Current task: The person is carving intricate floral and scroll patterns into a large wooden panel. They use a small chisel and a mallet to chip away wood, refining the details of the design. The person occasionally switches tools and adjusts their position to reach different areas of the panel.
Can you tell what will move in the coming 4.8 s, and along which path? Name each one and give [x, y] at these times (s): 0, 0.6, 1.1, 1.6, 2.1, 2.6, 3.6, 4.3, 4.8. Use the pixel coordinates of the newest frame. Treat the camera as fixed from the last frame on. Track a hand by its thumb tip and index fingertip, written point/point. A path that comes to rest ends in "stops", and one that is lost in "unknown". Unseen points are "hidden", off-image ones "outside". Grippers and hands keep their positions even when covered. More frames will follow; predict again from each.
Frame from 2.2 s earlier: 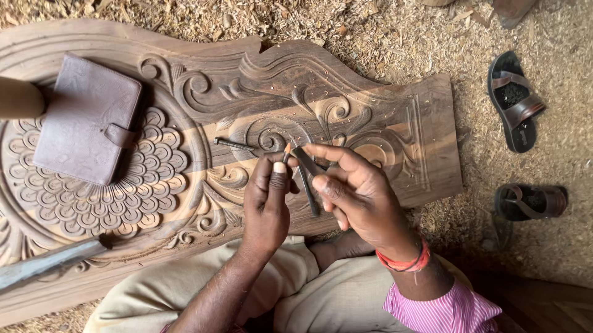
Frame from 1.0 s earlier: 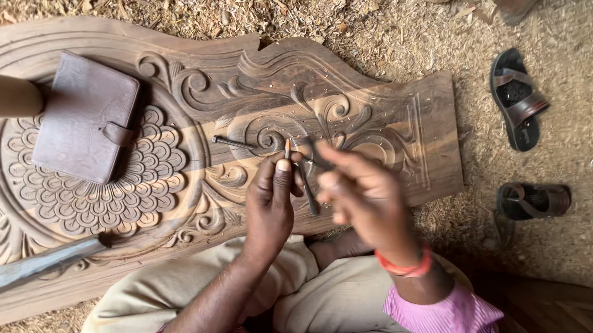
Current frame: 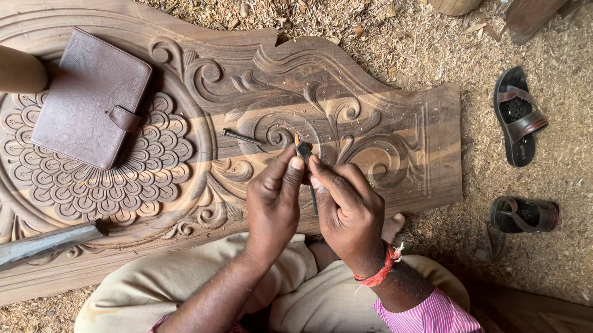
short pencil stub: [297, 145] [299, 148] [300, 150] [300, 150] [301, 146] [295, 145] [295, 143] [319, 167] [299, 148]
wide flat steel chisel: [309, 158] [311, 160] [320, 147] [311, 157] [313, 159] [312, 155] [308, 159] [351, 136] [308, 160]
left hand: [301, 165]/[301, 142] [303, 169]/[299, 149] [326, 185]/[328, 162] [302, 164]/[304, 145] [304, 169]/[301, 148] [299, 164]/[301, 146] [300, 162]/[302, 145] [321, 179]/[323, 166] [302, 163]/[302, 147]
right hand: [317, 178]/[313, 156] [316, 182]/[314, 158] [330, 172]/[327, 145] [318, 176]/[313, 157] [320, 181]/[315, 160] [324, 176]/[317, 155] [320, 182]/[310, 160] [350, 158]/[352, 140] [316, 174]/[312, 155]

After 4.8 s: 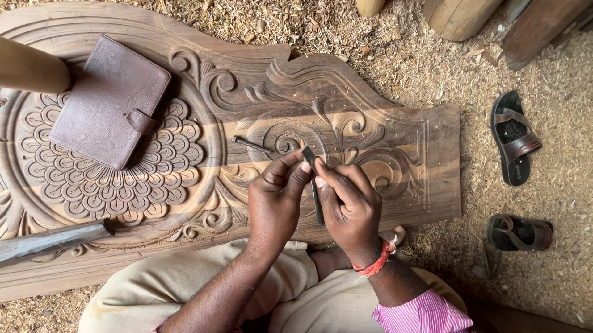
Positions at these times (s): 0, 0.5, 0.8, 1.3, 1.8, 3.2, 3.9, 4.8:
short pencil stub: [304, 154] [322, 171] [302, 149] [308, 155] [308, 153] [303, 151] [306, 158] [307, 163]
wide flat steel chisel: [314, 164] [336, 142] [313, 165] [323, 160] [318, 166] [317, 166] [326, 163] [325, 170]
left hand: [307, 168]/[307, 153] [322, 187]/[324, 175] [306, 170]/[305, 156] [311, 172]/[309, 155] [310, 173]/[306, 158] [306, 174]/[300, 151] [311, 174]/[306, 158] [312, 180]/[306, 165]
right hand: [321, 178]/[318, 160] [341, 163]/[342, 142] [321, 180]/[318, 162] [332, 177]/[330, 158] [324, 184]/[321, 165] [329, 183]/[327, 166] [333, 180]/[336, 162] [334, 184]/[334, 167]

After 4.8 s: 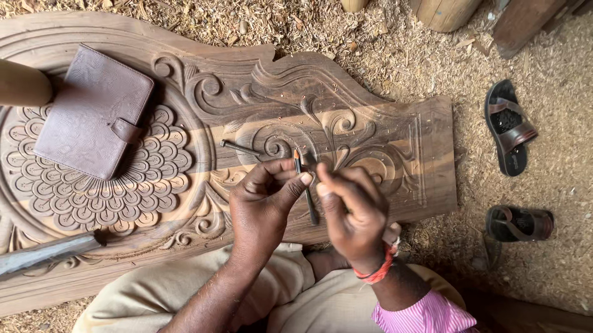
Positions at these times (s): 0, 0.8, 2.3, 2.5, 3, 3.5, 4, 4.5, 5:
short pencil stub: [297, 162] [308, 172] [325, 186] [304, 167] [301, 163] [299, 159] [317, 179] [297, 156] [295, 164]
wide flat steel chisel: [314, 168] [324, 162] [337, 156] [320, 166] [316, 170] [310, 171] [342, 146] [309, 167] [306, 167]
left hand: [303, 179]/[297, 164] [313, 186]/[306, 174] [327, 199]/[317, 193] [310, 184]/[303, 172] [315, 189]/[306, 185] [305, 181]/[295, 168] [320, 196]/[314, 191] [304, 173]/[300, 145] [305, 179]/[301, 165]
right hand: [324, 183]/[323, 165] [334, 179]/[334, 159] [338, 178]/[340, 159] [333, 181]/[332, 164] [326, 184]/[326, 166] [322, 185]/[318, 168] [343, 170]/[347, 149] [320, 185]/[317, 161] [316, 186]/[313, 165]

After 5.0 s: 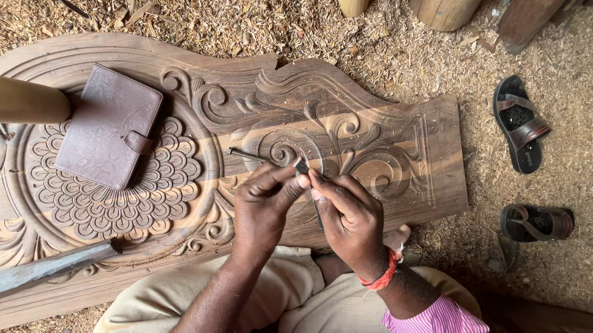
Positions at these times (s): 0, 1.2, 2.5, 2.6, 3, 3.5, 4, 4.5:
short pencil stub: [297, 169] [311, 177] [302, 163] [309, 170] [299, 165] [310, 176] [296, 164] [315, 176]
wide flat steel chisel: [307, 172] [322, 171] [311, 177] [317, 173] [310, 176] [379, 146] [411, 137] [412, 164]
left hand: [307, 184]/[303, 170] [316, 192]/[315, 179] [305, 182]/[300, 159] [316, 187]/[313, 170] [303, 183]/[298, 160] [317, 188]/[314, 173] [300, 167]/[302, 169] [305, 171]/[307, 173]
right hand: [318, 190]/[313, 170] [332, 192]/[330, 167] [320, 189]/[319, 170] [325, 185]/[325, 166] [322, 189]/[320, 172] [371, 165]/[380, 139] [409, 141]/[411, 140] [346, 173]/[350, 155]

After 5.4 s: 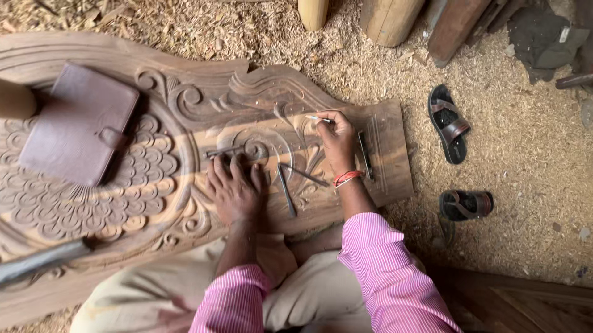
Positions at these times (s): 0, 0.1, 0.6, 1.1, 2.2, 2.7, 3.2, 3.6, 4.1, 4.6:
short pencil stub: [321, 119] [320, 117] [312, 114] [312, 105] [286, 105] [293, 96] [318, 91] [311, 115] [314, 116] [305, 118]
right hand: [318, 120]/[317, 114] [316, 119]/[316, 113] [311, 114]/[309, 111] [306, 107]/[309, 101] [284, 106]/[283, 104] [291, 95]/[290, 96] [318, 94]/[315, 91] [311, 116]/[309, 108] [313, 117]/[313, 116] [301, 121]/[305, 119]

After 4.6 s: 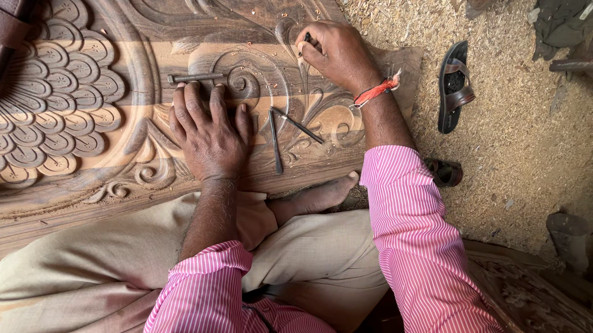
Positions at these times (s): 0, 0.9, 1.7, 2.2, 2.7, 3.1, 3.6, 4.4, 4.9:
short pencil stub: [305, 43] [346, 33] [349, 60] [343, 74] [334, 79] [327, 76] [342, 79] [327, 61] [336, 60]
right hand: [300, 46]/[304, 45] [344, 31]/[341, 29] [347, 62]/[346, 52] [341, 76]/[342, 68] [331, 80]/[333, 72] [325, 77]/[326, 68] [337, 78]/[338, 70] [327, 61]/[325, 55] [334, 61]/[332, 53]

